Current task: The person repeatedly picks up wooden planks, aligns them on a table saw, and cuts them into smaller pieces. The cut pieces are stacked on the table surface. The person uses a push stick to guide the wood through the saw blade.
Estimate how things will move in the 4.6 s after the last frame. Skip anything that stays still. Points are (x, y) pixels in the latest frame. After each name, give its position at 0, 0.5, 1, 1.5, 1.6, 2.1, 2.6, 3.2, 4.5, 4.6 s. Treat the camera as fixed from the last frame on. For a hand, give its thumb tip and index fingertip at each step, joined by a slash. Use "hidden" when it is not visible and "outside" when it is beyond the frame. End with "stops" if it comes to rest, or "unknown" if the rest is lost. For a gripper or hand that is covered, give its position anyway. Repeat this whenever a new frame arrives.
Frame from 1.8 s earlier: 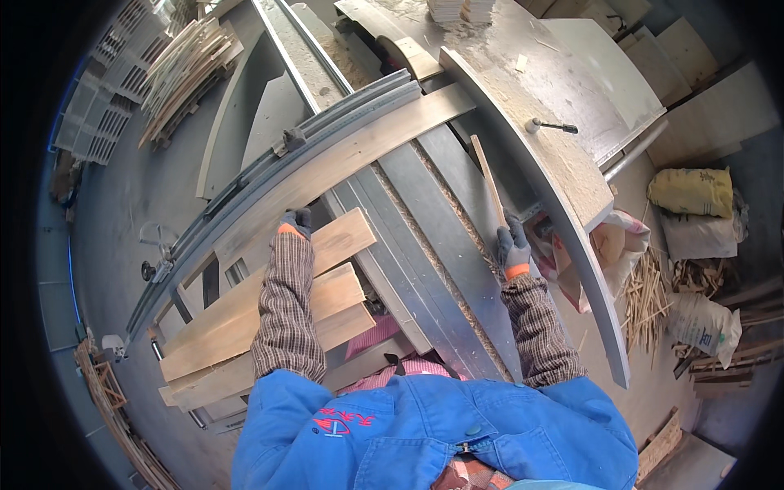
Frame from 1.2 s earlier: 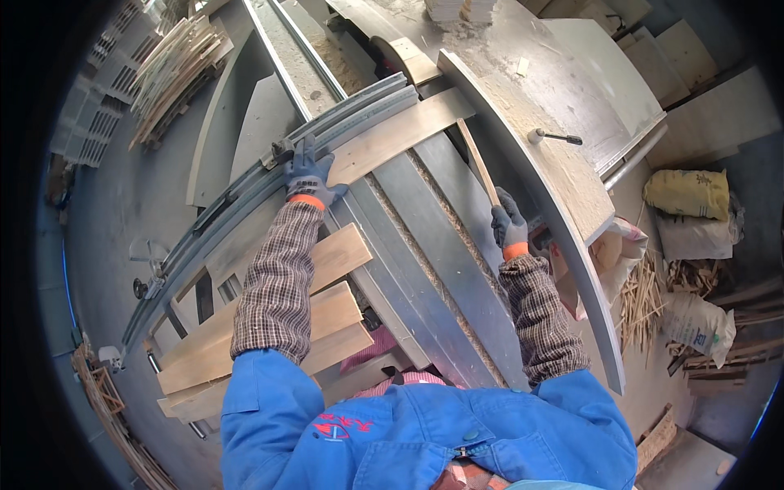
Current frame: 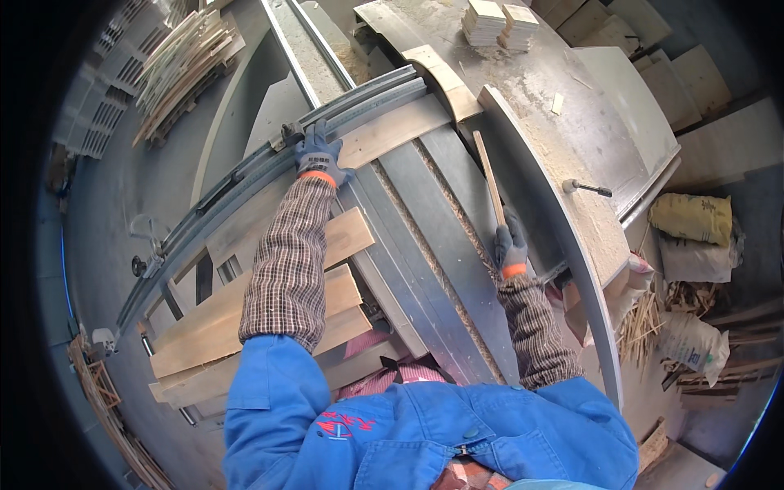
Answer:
long wooden plank: (337, 157) (332, 156) (312, 171) (314, 169) (316, 169) (340, 152) (354, 142) (365, 124) (347, 139) (346, 137)
wooden push stick: (490, 183) (490, 195) (491, 193) (492, 193) (494, 192) (494, 192) (493, 175) (485, 145) (485, 185) (485, 186)
left hand: (350, 174)/(338, 141) (348, 173)/(334, 141) (255, 207)/(263, 212) (260, 218)/(269, 218) (260, 219)/(268, 219) (282, 198)/(286, 199) (326, 171)/(314, 174) (361, 153)/(356, 119) (359, 154)/(353, 125) (360, 155)/(353, 126)
right hand: (498, 226)/(501, 212) (498, 241)/(503, 227) (499, 241)/(505, 226) (500, 241)/(505, 226) (503, 240)/(509, 223) (500, 241)/(506, 226) (503, 221)/(506, 207) (498, 188)/(502, 174) (496, 234)/(502, 218) (496, 235)/(502, 218)

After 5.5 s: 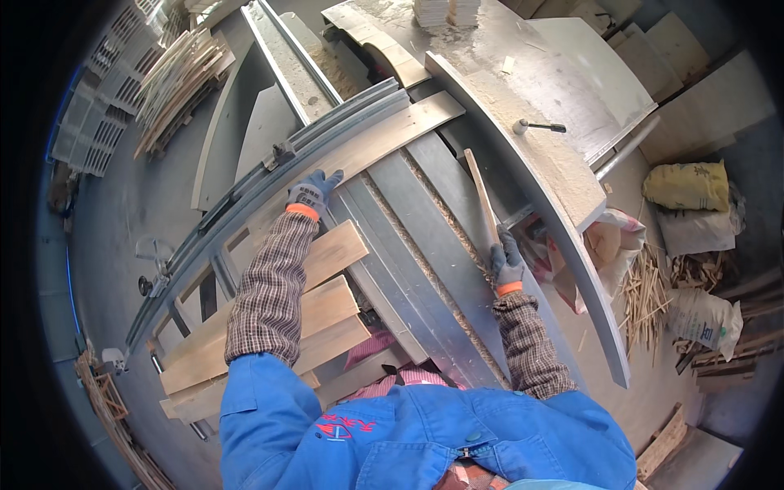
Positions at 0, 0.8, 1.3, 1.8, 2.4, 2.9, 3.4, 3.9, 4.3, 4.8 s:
long wooden plank: (348, 158) (364, 132) (362, 141) (327, 150) (336, 154) (344, 150) (363, 136) (355, 137) (351, 139) (346, 144)
wooden push stick: (483, 200) (479, 148) (474, 153) (461, 159) (483, 211) (491, 201) (483, 194) (467, 154) (464, 158) (470, 188)
sliding saw table with crosscut fence: (407, 240) (406, 223) (406, 226) (391, 225) (400, 234) (405, 230) (398, 231) stops
left hand: (325, 186)/(334, 175) (361, 161)/(354, 135) (360, 166)/(354, 141) (344, 168)/(337, 142) (353, 173)/(347, 148) (350, 170)/(348, 146) (380, 148)/(380, 125) (375, 151)/(363, 122) (374, 154)/(361, 126) unknown
right hand: (494, 247)/(500, 229) (496, 192)/(499, 178) (490, 195)/(492, 181) (475, 208)/(479, 192) (494, 261)/(500, 242) (501, 251)/(508, 233) (495, 246)/(500, 228) (484, 201)/(488, 186) (478, 204)/(483, 189) (481, 238)/(486, 221)

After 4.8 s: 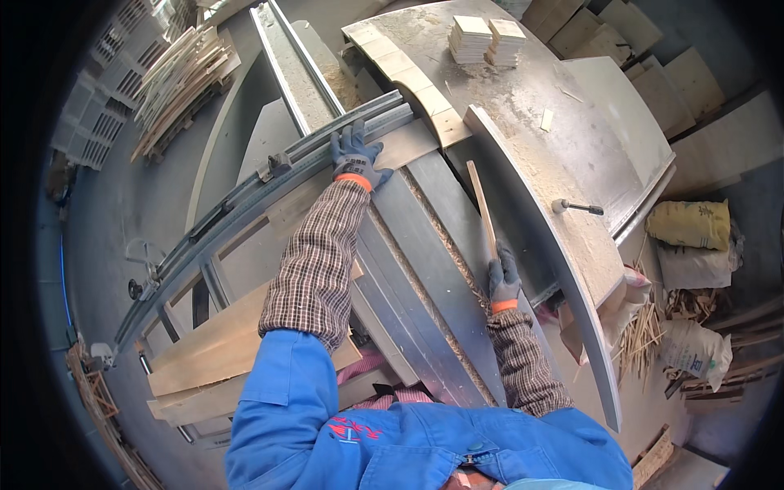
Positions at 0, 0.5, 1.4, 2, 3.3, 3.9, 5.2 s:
long wooden plank: (364, 158) (358, 162) (368, 154) (389, 154) (377, 165) (357, 178) (306, 143)
wooden push stick: (483, 212) (487, 221) (490, 214) (485, 190) (485, 189) (516, 283) (492, 251)
sliding saw table with crosscut fence: (405, 251) (405, 254) (405, 249) (408, 256) (417, 256) (418, 264) (385, 228)
right hand: (491, 260)/(496, 244) (496, 271)/(502, 254) (499, 267)/(506, 249) (500, 246)/(503, 230) (496, 234)/(499, 220) (524, 330)/(531, 311) (403, 266)/(416, 259)

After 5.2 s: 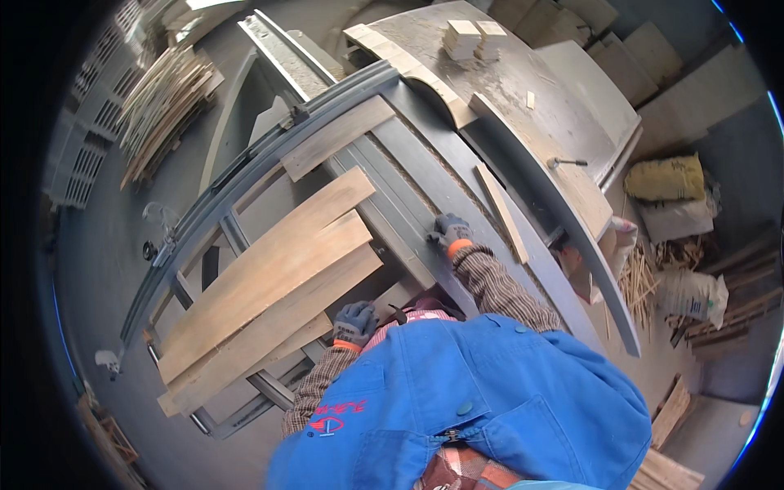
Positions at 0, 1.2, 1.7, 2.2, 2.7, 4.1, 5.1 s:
sliding saw table with crosscut fence: (410, 202) (413, 194) (409, 177) stops
bunch of small square wood pieces: (377, 44) (377, 44) (414, 71) (419, 66) (440, 75) (486, 74) (486, 74)
bunch of small square wood pieces: (441, 88) (441, 88) (441, 88) (441, 88) (441, 88) (441, 88) (488, 127)
left hand: (375, 320)/(372, 307) (368, 313)/(365, 309) (372, 329)/(367, 326) (375, 337)/(370, 334) (372, 336)/(367, 332) (352, 319)/(351, 316) (352, 330)/(350, 329)
right hand: (428, 235)/(438, 228) (425, 229)/(434, 224) (416, 88)/(425, 77) (412, 77)/(432, 61) (435, 91)/(453, 59) (546, 166)/(539, 155) (498, 140)/(500, 126)

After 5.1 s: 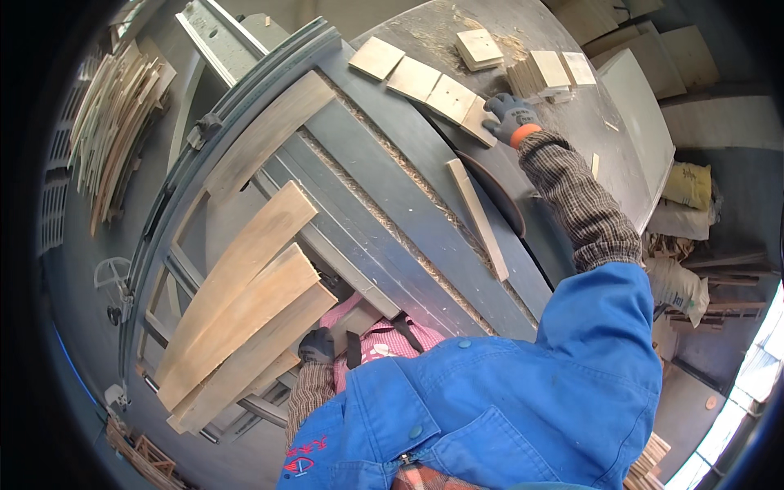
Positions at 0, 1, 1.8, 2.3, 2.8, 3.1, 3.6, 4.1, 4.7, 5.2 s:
long wooden plank: (266, 135) (266, 135) (266, 135) (266, 135) (266, 135) (266, 135) (266, 135) (266, 135) (266, 135) (328, 219)
wooden push stick: (478, 219) (478, 219) (478, 219) (478, 219) (478, 219) (478, 219) (478, 219) (478, 219) (478, 219) (532, 316)
sliding saw table with crosscut fence: (364, 196) (364, 196) (364, 196) (364, 196) (362, 200) (367, 195) (393, 211) (429, 260) (446, 332) (452, 325)
bunch of small square wood pieces: (472, 115) (404, 83) (401, 39) (485, 35) (498, 66) stops
left hand: (327, 337)/(325, 335) (338, 341)/(335, 341) (340, 343)/(335, 344) (334, 337)/(330, 337) (324, 314)/(322, 317) (312, 293)/(311, 296) (327, 288)/(321, 290) (342, 319)/(331, 322) (376, 376)/(368, 367) (332, 331)/(300, 318)
right hand: (485, 127)/(489, 107) (419, 105)/(429, 57) (407, 67)/(425, 20) (475, 52)/(510, 23) (512, 112)/(514, 91) (536, 228)/(536, 221) (507, 303)/(515, 298) (524, 334)/(528, 333) (520, 368)/(526, 367) (531, 343)/(546, 331)

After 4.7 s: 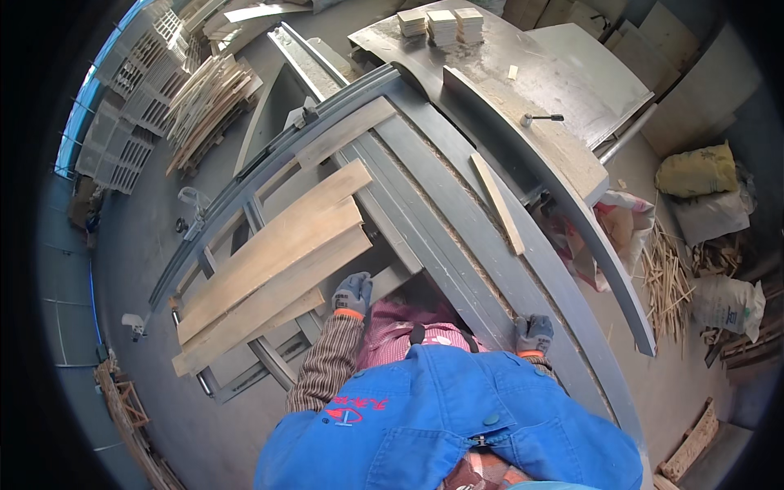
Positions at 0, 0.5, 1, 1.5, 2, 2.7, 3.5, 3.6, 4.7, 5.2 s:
long wooden plank: (344, 131) (363, 164) (385, 178) (426, 149) (428, 124) (429, 125) (429, 125) (429, 126) (416, 132) (414, 130)
wooden push stick: (499, 203) (516, 260) (528, 226) (546, 138) (481, 77) (482, 95) (479, 97) (479, 99) (485, 99) (484, 87)
sliding saw table with crosscut fence: (416, 192) (438, 229) (452, 238) (459, 222) (438, 187) (440, 194) (446, 192) (447, 194) (439, 200) (437, 198)
left hand: (366, 281)/(363, 276) (340, 214)/(320, 199) (371, 209)/(355, 187) (420, 169)/(409, 154) (415, 133)/(410, 119) (422, 135)/(412, 118) (425, 133)/(416, 119) (425, 133)/(416, 119) (416, 144)/(408, 128) (409, 141)/(404, 129)
right hand: (520, 319)/(528, 321) (530, 286)/(545, 275) (550, 289)/(558, 283) (546, 248)/(546, 239) (504, 151)/(502, 145) (504, 158)/(503, 151) (506, 158)/(504, 151) (506, 159)/(504, 152) (515, 188)/(515, 179) (517, 177)/(515, 167)

